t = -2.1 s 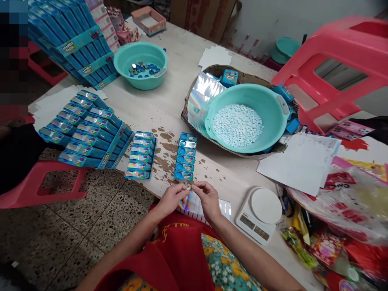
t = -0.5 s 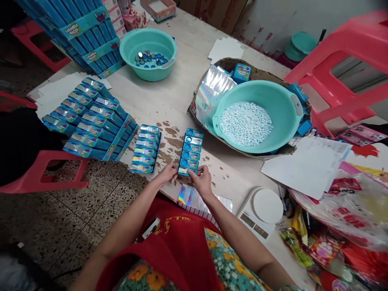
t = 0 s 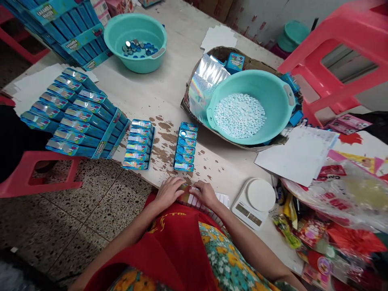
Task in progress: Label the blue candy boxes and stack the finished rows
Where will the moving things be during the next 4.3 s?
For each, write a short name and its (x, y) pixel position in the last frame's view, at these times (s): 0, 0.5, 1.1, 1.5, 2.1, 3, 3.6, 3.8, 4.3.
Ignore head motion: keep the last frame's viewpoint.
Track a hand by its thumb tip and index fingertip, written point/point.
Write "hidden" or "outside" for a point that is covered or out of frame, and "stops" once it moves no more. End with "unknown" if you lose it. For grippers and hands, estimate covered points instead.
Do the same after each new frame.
holographic label strip: hidden hidden (188, 187) (180, 160) (182, 158) stops
holographic label strip: hidden hidden hidden hidden hidden hidden (183, 186) (184, 175) (181, 149)
left hand: (182, 190)/(185, 185) (184, 182)/(185, 185) (187, 188)/(190, 185) (176, 158)/(177, 157) (175, 153)/(175, 152) (180, 181)/(182, 179) (183, 185)/(186, 182) (181, 175)/(183, 178) (176, 146)/(178, 145)
right hand: (190, 190)/(192, 192) (190, 193)/(184, 187) (191, 186)/(194, 188) (187, 157)/(187, 159) (190, 155)/(192, 157) (184, 190)/(181, 184) (187, 187)/(188, 189) (188, 172)/(189, 173) (189, 148)/(191, 148)

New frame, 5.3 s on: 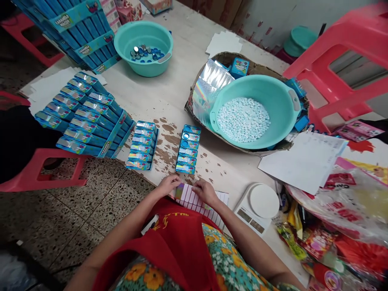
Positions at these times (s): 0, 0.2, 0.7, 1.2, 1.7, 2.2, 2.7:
holographic label strip: hidden hidden (181, 185) (184, 181) (185, 142) (185, 142) (189, 144)
left hand: (181, 183)/(181, 183) (181, 182)/(180, 185) (180, 181)/(179, 186) (181, 181)/(183, 181) (181, 140)/(179, 140) (178, 143)/(179, 142) (169, 160)/(168, 166)
right hand: (194, 188)/(193, 189) (190, 185)/(189, 181) (183, 191)/(181, 190) (186, 180)/(189, 182) (192, 141)/(192, 144) (194, 143)/(198, 142) (202, 168)/(204, 165)

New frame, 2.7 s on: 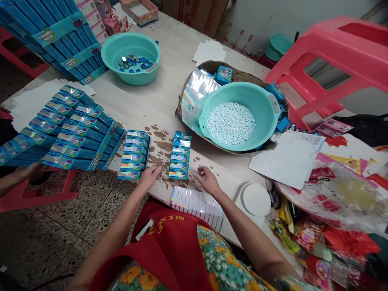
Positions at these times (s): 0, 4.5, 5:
large holographic sticker sheet: (196, 95) (192, 90) (155, 79)
left hand: (162, 167)/(162, 173) (179, 102)/(176, 105) (87, 93)/(102, 109)

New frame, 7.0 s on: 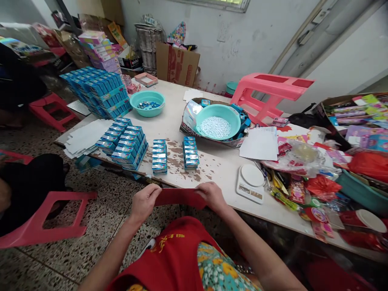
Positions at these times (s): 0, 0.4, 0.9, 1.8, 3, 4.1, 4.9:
large holographic sticker sheet: (180, 197) (189, 197) (194, 189) (195, 185) (195, 188) (195, 188) (197, 183)
holographic label strip: hidden hidden hidden hidden (223, 159) (187, 143) (190, 142)
left hand: (161, 190)/(162, 194) (172, 183)/(172, 187) (179, 171)/(178, 174) (214, 169)/(212, 173) (222, 158)/(221, 160) (185, 142)/(184, 142) (211, 168)/(210, 172)
right hand: (195, 191)/(194, 193) (210, 182)/(210, 184) (216, 171)/(216, 174) (220, 176)/(217, 168) (226, 154)/(226, 156) (192, 140)/(195, 140) (215, 171)/(213, 164)

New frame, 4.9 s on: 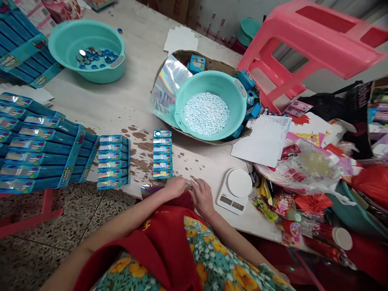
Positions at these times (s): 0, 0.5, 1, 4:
row of blue candy boxes: (162, 154) (162, 154) (162, 154) (75, 158)
holographic label strip: hidden (193, 189) (172, 155) hidden
left hand: (188, 184)/(186, 189) (188, 182)/(188, 186) (169, 156)/(169, 157) (72, 191)/(82, 184)
right hand: (192, 191)/(190, 181) (197, 193)/(196, 194) (178, 152)/(178, 154) (100, 158)/(103, 151)

